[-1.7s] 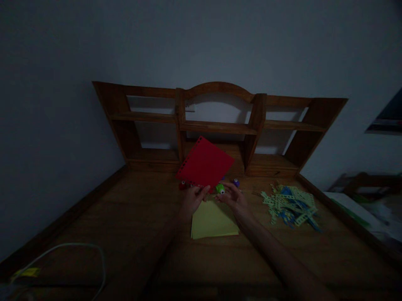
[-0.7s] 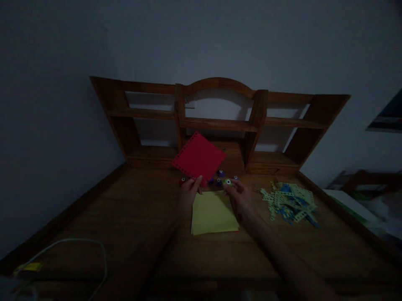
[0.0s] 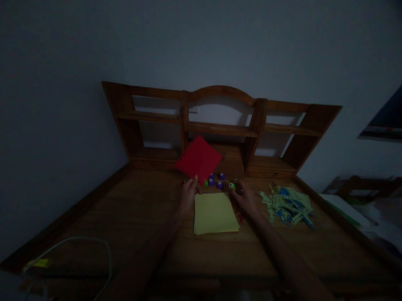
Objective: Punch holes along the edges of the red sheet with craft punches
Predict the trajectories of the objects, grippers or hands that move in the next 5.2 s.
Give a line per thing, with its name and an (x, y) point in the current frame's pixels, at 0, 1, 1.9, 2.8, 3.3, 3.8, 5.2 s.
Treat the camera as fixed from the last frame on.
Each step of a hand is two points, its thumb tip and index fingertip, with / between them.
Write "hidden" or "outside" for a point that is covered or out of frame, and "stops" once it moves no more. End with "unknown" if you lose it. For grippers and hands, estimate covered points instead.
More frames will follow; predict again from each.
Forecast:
red paper sheet: (199, 159) (187, 158) (165, 158) (187, 162) (173, 163) hidden (147, 170)
left hand: (197, 177)/(199, 188) (190, 175)/(190, 182) (180, 175)/(181, 176) (201, 181)/(200, 184) (189, 176)/(191, 185) unknown
right hand: (232, 189)/(233, 185) (230, 191)/(228, 185) (245, 183)/(241, 178) (255, 184)/(252, 176) (253, 183)/(250, 177) (232, 181)/(232, 172) (204, 178)/(201, 169)

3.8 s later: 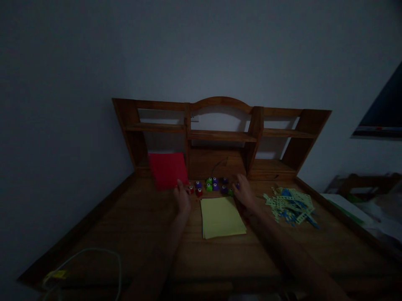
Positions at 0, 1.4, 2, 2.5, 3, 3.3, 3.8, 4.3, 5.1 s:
red paper sheet: hidden (154, 178) (158, 176) (199, 171) (205, 171) (211, 171) (209, 171) (212, 172) (216, 174)
purple craft punch: (243, 196) (243, 196) (243, 196) (240, 183) (222, 192) (222, 193) (223, 191) (222, 193) (219, 196)
right hand: (236, 184)/(235, 176) (209, 183)/(205, 174) (245, 195)/(243, 196) (240, 181)/(241, 183) (222, 196)/(222, 191) (221, 196)/(221, 188) (222, 194)/(223, 187) (221, 197)/(222, 188) (223, 195)/(222, 194)

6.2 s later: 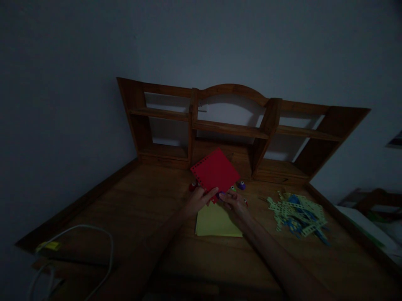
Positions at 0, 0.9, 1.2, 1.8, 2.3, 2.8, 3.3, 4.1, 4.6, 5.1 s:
red paper sheet: (216, 173) (209, 173) (204, 163) (218, 165) (224, 169) (223, 168) (222, 167) (224, 171) (225, 174) (225, 174)
left hand: (217, 190)/(215, 196) (210, 182)/(207, 193) (199, 178)/(200, 187) (210, 183)/(207, 192) (212, 185)/(210, 193) (212, 184)/(209, 192) (212, 184)/(210, 192) (213, 186)/(210, 196) (215, 189)/(213, 197) (215, 190)/(213, 196)

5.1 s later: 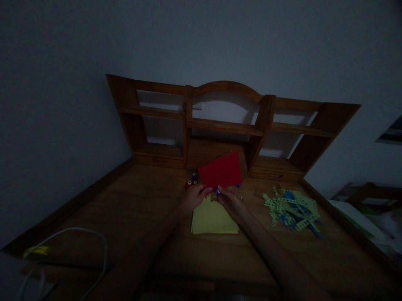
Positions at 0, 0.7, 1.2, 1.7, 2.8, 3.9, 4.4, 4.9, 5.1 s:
red paper sheet: (220, 172) (222, 175) (221, 175) (212, 173) (201, 166) (204, 162) (204, 163) (204, 160) (212, 154)
purple craft punch: (217, 191) (217, 191) (220, 193) (216, 195) (220, 190) (238, 202) (239, 198) (240, 194) (240, 193)
left hand: (211, 188)/(209, 194) (211, 190)/(207, 197) (215, 192)/(208, 201) (213, 190)/(209, 197) (204, 180)/(202, 192) (201, 177)/(203, 187) (201, 178)/(203, 188) (201, 173)/(201, 182) (209, 170)/(208, 177)
right hand: (220, 188)/(219, 190) (218, 190)/(218, 193) (219, 190)/(220, 194) (217, 193)/(218, 197) (224, 184)/(216, 194) (233, 204)/(237, 186) unknown

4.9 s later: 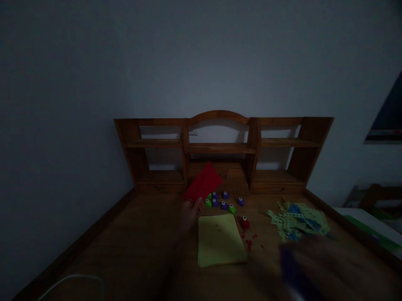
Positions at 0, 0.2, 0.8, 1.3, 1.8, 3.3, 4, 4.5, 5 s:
red paper sheet: (203, 183) (210, 176) (209, 184) (215, 185) (217, 186) (212, 186) (215, 186) (215, 188) (219, 191)
purple craft punch: (240, 217) (240, 215) (231, 207) (230, 207) (230, 207) (231, 204) (231, 207) stops
left hand: (202, 197)/(203, 207) (210, 193)/(210, 200) (220, 202)/(222, 208) (221, 204)/(223, 213) (223, 207)/(221, 218) (221, 205)/(220, 212) (222, 206)/(221, 212) (222, 207)/(221, 212) (224, 210)/(223, 214)

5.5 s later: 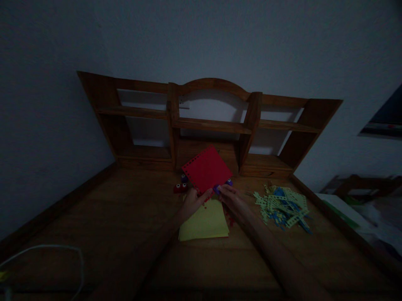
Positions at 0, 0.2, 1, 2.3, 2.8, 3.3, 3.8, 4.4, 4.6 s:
red paper sheet: (207, 171) (208, 172) (212, 171) (212, 173) (213, 174) (209, 175) (207, 174) (201, 168) (199, 167)

